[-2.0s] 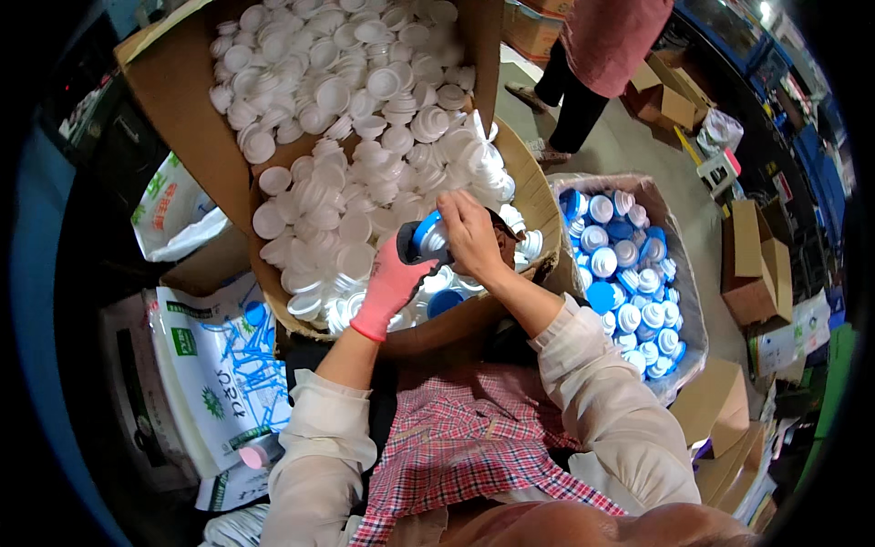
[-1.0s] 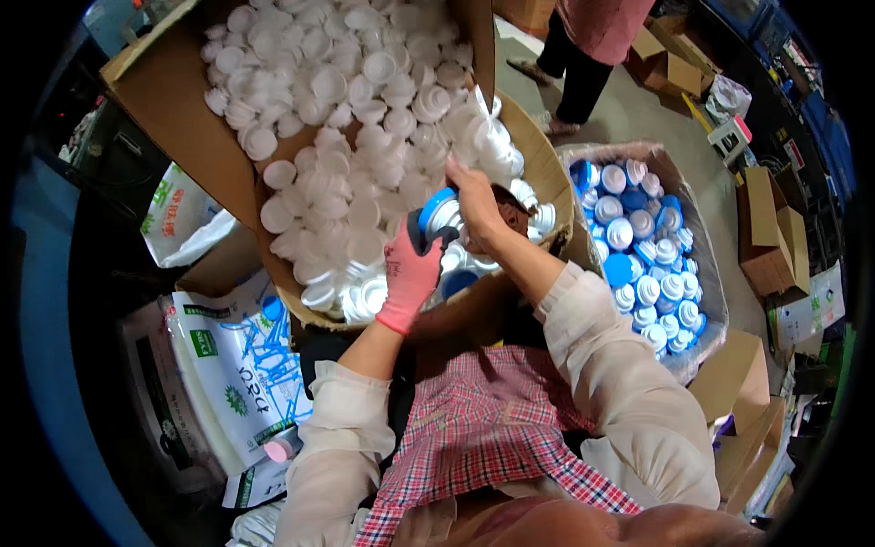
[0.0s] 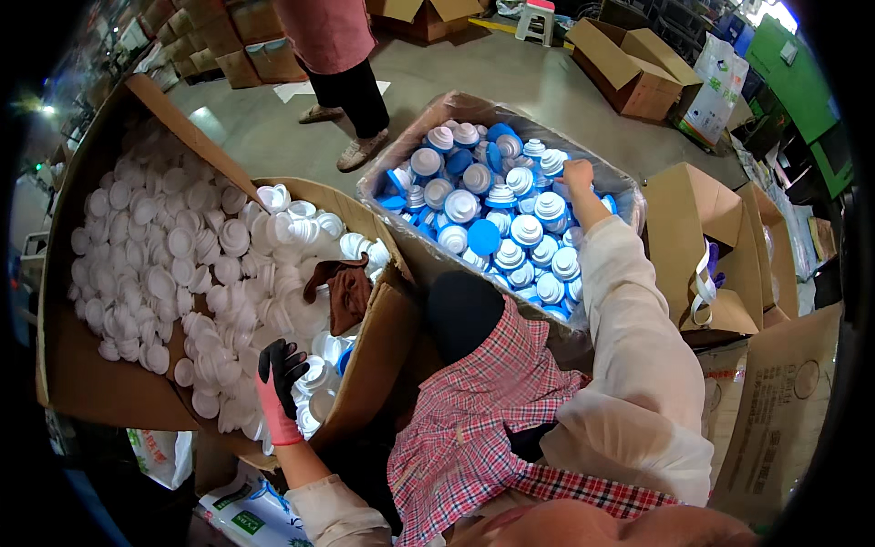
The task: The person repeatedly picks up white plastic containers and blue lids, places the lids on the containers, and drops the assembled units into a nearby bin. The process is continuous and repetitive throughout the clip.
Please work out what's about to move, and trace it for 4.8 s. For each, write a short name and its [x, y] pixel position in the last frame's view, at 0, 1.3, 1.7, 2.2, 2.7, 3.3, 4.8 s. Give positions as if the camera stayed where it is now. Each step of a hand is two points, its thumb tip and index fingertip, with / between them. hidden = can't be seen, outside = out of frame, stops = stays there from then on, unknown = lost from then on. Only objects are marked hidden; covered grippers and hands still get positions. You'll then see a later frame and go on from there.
blue plastic lid: [347, 361] [251, 356] [227, 364] [242, 355] [258, 345] [241, 357] [254, 354]
white ribbed plastic container: hidden hidden hidden [264, 344] [285, 349] [260, 330] [245, 356]
left hand: [275, 350]/[282, 342] [202, 378]/[233, 342] [192, 384]/[209, 344] [201, 377]/[218, 335] [209, 364]/[245, 338] [199, 378]/[214, 331] [233, 377]/[228, 343]
right hand: [564, 159]/[563, 167] [251, 330]/[252, 323] [340, 365]/[324, 358] [262, 342]/[245, 314] [314, 349]/[276, 359] [265, 323]/[245, 303] [270, 375]/[226, 338]

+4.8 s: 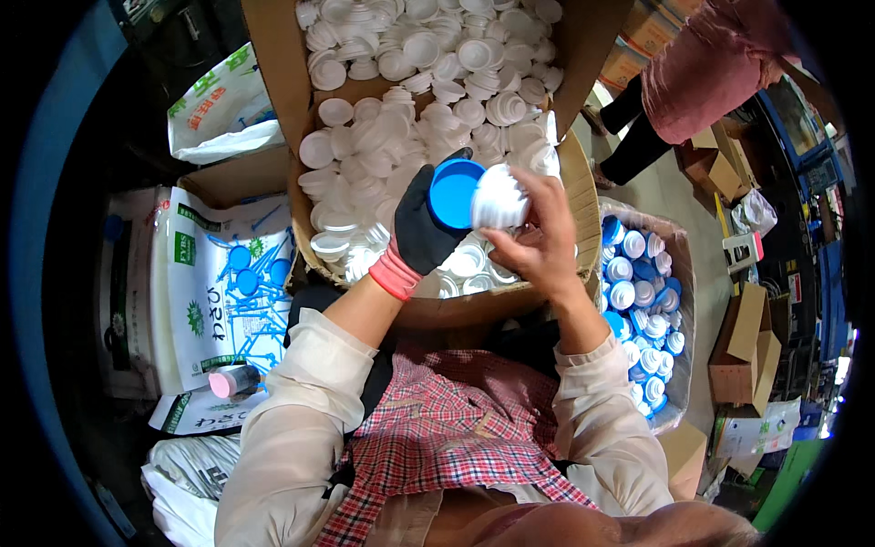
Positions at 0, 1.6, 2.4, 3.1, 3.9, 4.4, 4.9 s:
blue plastic lid: [458, 194] [477, 202] hidden hidden hidden hidden hidden
white ribbed plastic container: [500, 200] [478, 211] [663, 263] hidden hidden hidden hidden
brown cloth: [527, 246] [527, 246] [527, 246] [527, 246] [527, 246] [527, 246] [521, 229]
blue plastic lid: hidden hidden hidden hidden [303, 243] [265, 242] [378, 183]
blue plastic lid: hidden hidden hidden hidden [308, 249] [272, 253] [381, 211]
blue plastic lid: hidden hidden hidden hidden [302, 252] [252, 254] [365, 223]
left hand: [447, 189]/[465, 162] [479, 221]/[477, 201] [446, 185]/[448, 186] [238, 178]/[228, 176] [295, 248]/[293, 250] [267, 254]/[266, 252] [370, 205]/[359, 186]
right hand: [489, 234]/[512, 173] [482, 210]/[489, 181] [642, 255]/[647, 259] [448, 313]/[444, 297] [462, 326]/[447, 304] [447, 324]/[440, 302] [527, 244]/[527, 233]

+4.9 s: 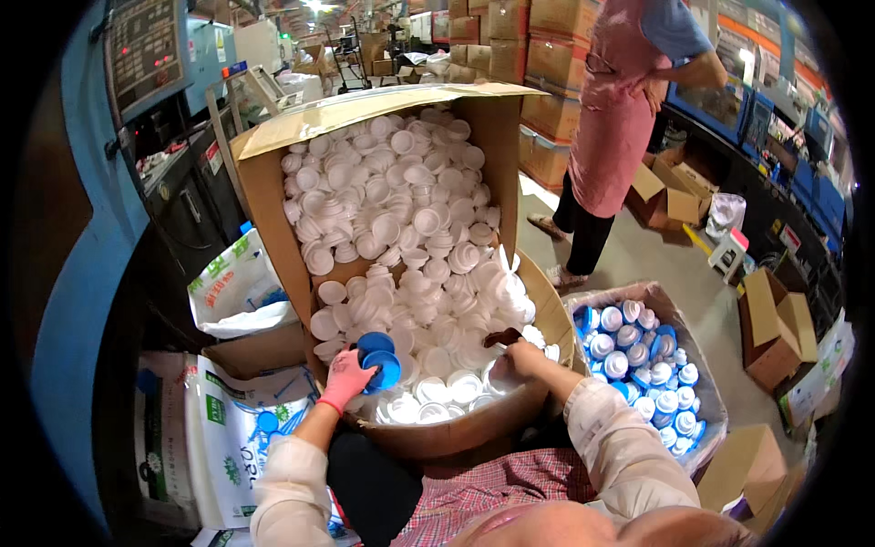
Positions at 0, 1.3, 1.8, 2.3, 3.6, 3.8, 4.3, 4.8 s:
brown cloth: [505, 353] [512, 332] [474, 351] [465, 360] [464, 382] [474, 358] [442, 402] [445, 402]
blue plastic lid: [375, 347] [466, 390] stops
blue plastic lid: [383, 369] [404, 396] [427, 363] [448, 367] [446, 380] stops
blue plastic lid: [372, 379] [388, 387] [388, 387] [388, 387] [450, 375] [450, 363] [439, 374] [439, 374]
left hand: [373, 366]/[361, 353] [460, 366]/[449, 350] [416, 353]/[417, 349] [448, 356]/[448, 341] [458, 363]/[459, 352] [434, 342]/[430, 334] [273, 430]/[258, 423] [275, 447]/[256, 437]
right hand: [513, 362]/[511, 354] [514, 316]/[510, 312] [476, 350]/[470, 337] [459, 344]/[458, 334] [454, 351]/[449, 339] [469, 339]/[467, 331] [448, 399]/[443, 391] [445, 403]/[437, 393]

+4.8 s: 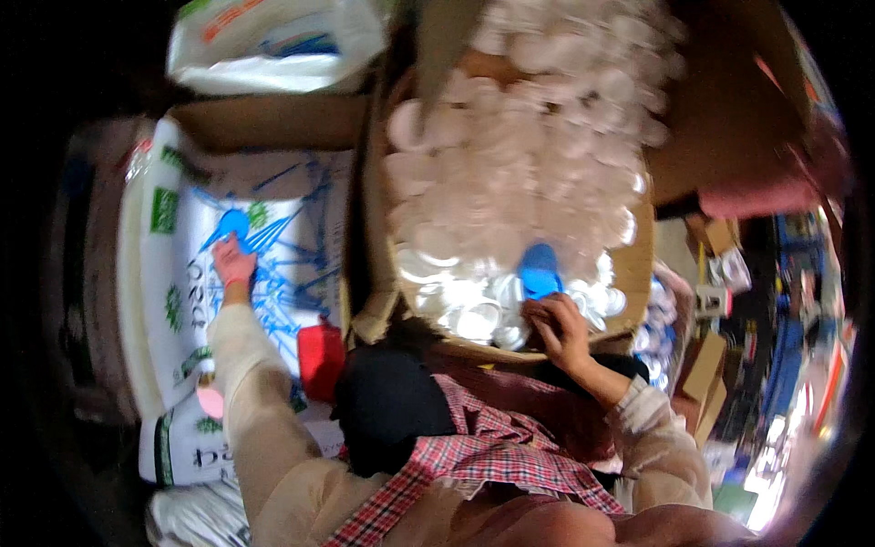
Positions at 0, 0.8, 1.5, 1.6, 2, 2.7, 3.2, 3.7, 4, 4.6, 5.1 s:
brown cloth: [539, 321] [644, 302] [627, 322] [626, 322] [583, 324] [534, 338] [524, 340] [649, 327] [633, 332] [621, 298] [633, 303]
blue plastic lid: [235, 243] [608, 230] [590, 280] [591, 278] [555, 235] [526, 234] stops
blue plastic lid: [234, 223] [234, 223] [234, 223] [234, 223] [234, 223] [228, 232] [223, 253] [571, 272] [595, 257] [532, 228] [523, 226]
left hand: [227, 269]/[203, 251] [589, 196]/[596, 180] [606, 277]/[612, 258] [604, 283]/[610, 258] [549, 213]/[552, 209] [221, 237]/[210, 231] [214, 247]/[204, 244] [587, 281]/[601, 256] [603, 218]/[619, 247] [547, 245]/[534, 214] [514, 175]/[542, 192]
right hand: [529, 316]/[527, 301] [637, 279]/[654, 269] [618, 281]/[631, 270] [622, 273]/[636, 261] [572, 311]/[579, 297] [531, 331]/[533, 318] [522, 336]/[523, 323] [627, 295]/[644, 285] [600, 322]/[614, 317] [622, 269]/[623, 262] [575, 263]/[587, 244]

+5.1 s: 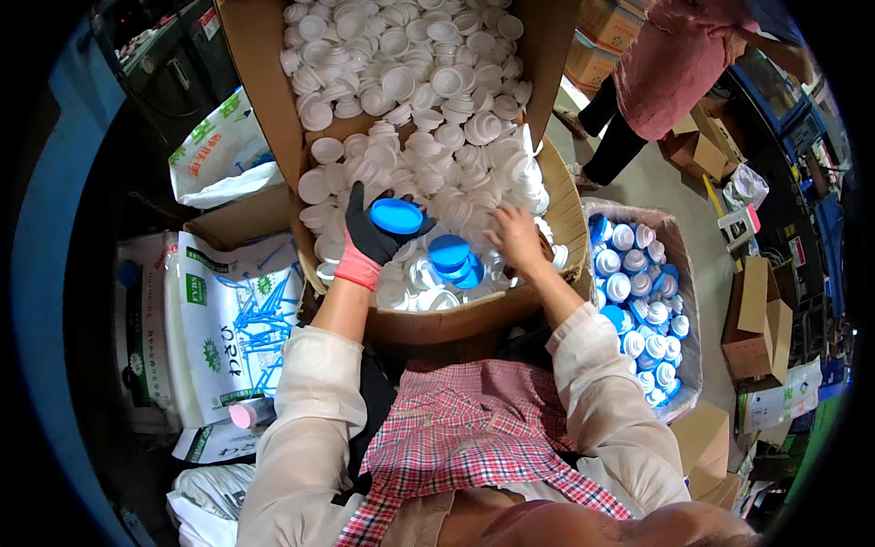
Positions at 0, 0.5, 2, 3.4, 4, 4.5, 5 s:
blue plastic lid: [396, 216] [398, 193] [437, 190] [454, 220] [464, 214] [479, 207] [477, 209]
white ribbed plastic container: hidden hidden [447, 259] [468, 222] [475, 222] [480, 219] [470, 218]
left hand: [358, 185]/[394, 187] [356, 170]/[407, 164] [391, 172]/[431, 154] [465, 225]/[470, 188] [479, 235]/[475, 193] [460, 226]/[458, 203] [454, 223]/[448, 208]
right hand: [489, 233]/[492, 213] [464, 224]/[466, 192] [457, 288]/[453, 231] [482, 249]/[471, 210] [477, 252]/[494, 182] [485, 238]/[491, 195] [491, 200]/[484, 204]

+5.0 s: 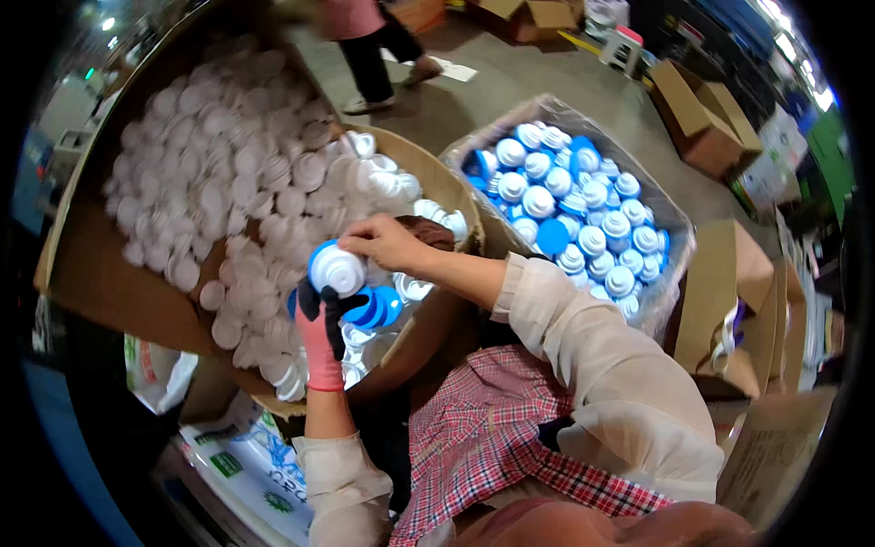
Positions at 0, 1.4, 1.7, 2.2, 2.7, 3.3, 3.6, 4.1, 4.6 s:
blue plastic lid: [355, 306] [309, 301] [313, 284] [290, 289] [303, 278] [315, 286] [317, 287] [320, 288] [330, 263]
white ribbed plastic container: hidden hidden hidden hidden [344, 229] [323, 279] [324, 282] [327, 284] [337, 275]
left hand: [328, 290]/[320, 275] [294, 293]/[272, 282] [300, 290]/[290, 281] [245, 293]/[273, 259] [258, 284]/[287, 248] [356, 295]/[306, 259] [354, 293]/[304, 259] [353, 300]/[307, 263] [336, 290]/[320, 260]
right hand: [340, 245]/[342, 251] [361, 293]/[355, 285] [345, 222]/[344, 215] [366, 219]/[367, 215] [367, 230]/[338, 193] [353, 295]/[310, 286] [353, 300]/[304, 286] [357, 295]/[307, 288] [337, 260]/[327, 247]

